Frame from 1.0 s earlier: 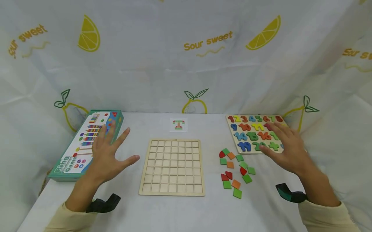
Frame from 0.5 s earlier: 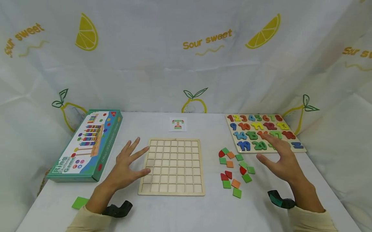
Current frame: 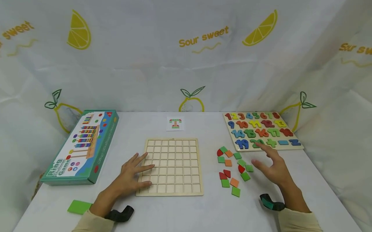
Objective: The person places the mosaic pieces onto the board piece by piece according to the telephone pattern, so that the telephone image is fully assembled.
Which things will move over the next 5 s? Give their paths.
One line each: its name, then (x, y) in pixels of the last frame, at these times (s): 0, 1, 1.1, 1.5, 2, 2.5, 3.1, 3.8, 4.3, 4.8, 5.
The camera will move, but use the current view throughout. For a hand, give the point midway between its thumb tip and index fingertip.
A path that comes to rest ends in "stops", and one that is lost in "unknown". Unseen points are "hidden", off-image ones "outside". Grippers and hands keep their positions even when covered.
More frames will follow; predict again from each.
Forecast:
green square mosaic tile: (249, 168) (249, 166) (250, 165) (251, 159) (240, 149) (216, 145) (190, 147) (186, 156) stops
right hand: (258, 152) (253, 168) (253, 167) (254, 160) (244, 151) (220, 147) (193, 149) (189, 157) (189, 156) (202, 147) (217, 145)

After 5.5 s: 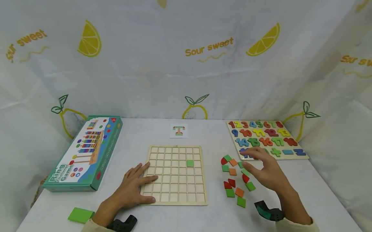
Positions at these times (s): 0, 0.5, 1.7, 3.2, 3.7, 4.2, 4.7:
red quarter-circle mosaic tile: (232, 182) (232, 182) (232, 179) (234, 164) (213, 149) (195, 147) (191, 152)
right hand: (245, 160) (238, 175) (236, 181) (235, 165) (213, 150) (196, 147) (192, 153)

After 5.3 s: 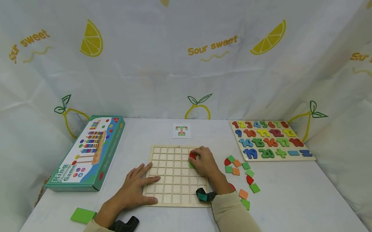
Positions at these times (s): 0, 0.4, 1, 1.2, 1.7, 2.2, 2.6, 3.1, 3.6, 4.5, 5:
green square mosaic tile: (250, 173) (250, 173) (250, 173) (250, 173) (250, 173) (250, 173) (251, 171) (254, 168) (249, 157) (206, 146) (189, 148)
right hand: (194, 156) (194, 155) (216, 144) (230, 145) (250, 156) (254, 167) (254, 170) (255, 167) (253, 157) (209, 145) (192, 147)

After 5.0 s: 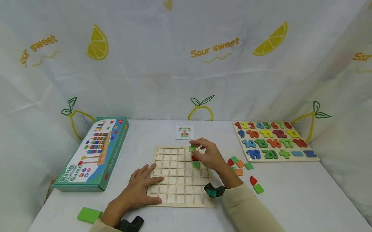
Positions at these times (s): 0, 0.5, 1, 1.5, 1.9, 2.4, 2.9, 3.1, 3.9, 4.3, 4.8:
green square mosaic tile: (192, 148) (188, 155) stops
green square mosaic tile: (249, 166) (249, 166) (249, 166) (249, 166) (249, 166) (249, 166) (249, 166) (249, 166) (248, 163) (250, 156) (239, 145)
right hand: (195, 148) (190, 154) (190, 157) (207, 148) (229, 149) (248, 155) (251, 164) (250, 166) (252, 166) (252, 158) (243, 147)

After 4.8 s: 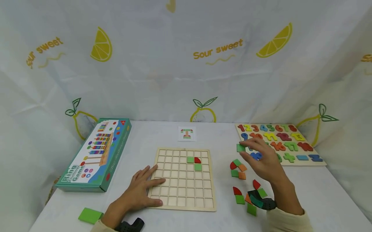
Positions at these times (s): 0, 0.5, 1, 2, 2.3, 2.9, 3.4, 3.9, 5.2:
green square mosaic tile: (241, 148) (215, 141) (192, 140) (182, 155) (183, 157) stops
right hand: (245, 150) (220, 143) (197, 141) (185, 156) (185, 158) (187, 155) (202, 146) (228, 146) (240, 162)

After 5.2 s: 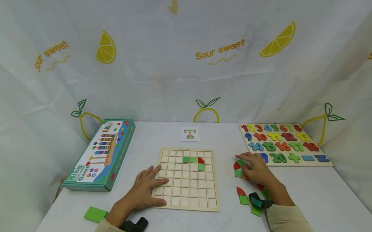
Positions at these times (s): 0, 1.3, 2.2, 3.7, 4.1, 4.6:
green square mosaic tile: (241, 162) (238, 148) (194, 146) (179, 159) stops
right hand: (244, 163) (241, 150) (198, 148) (182, 158) (188, 152) (207, 149)

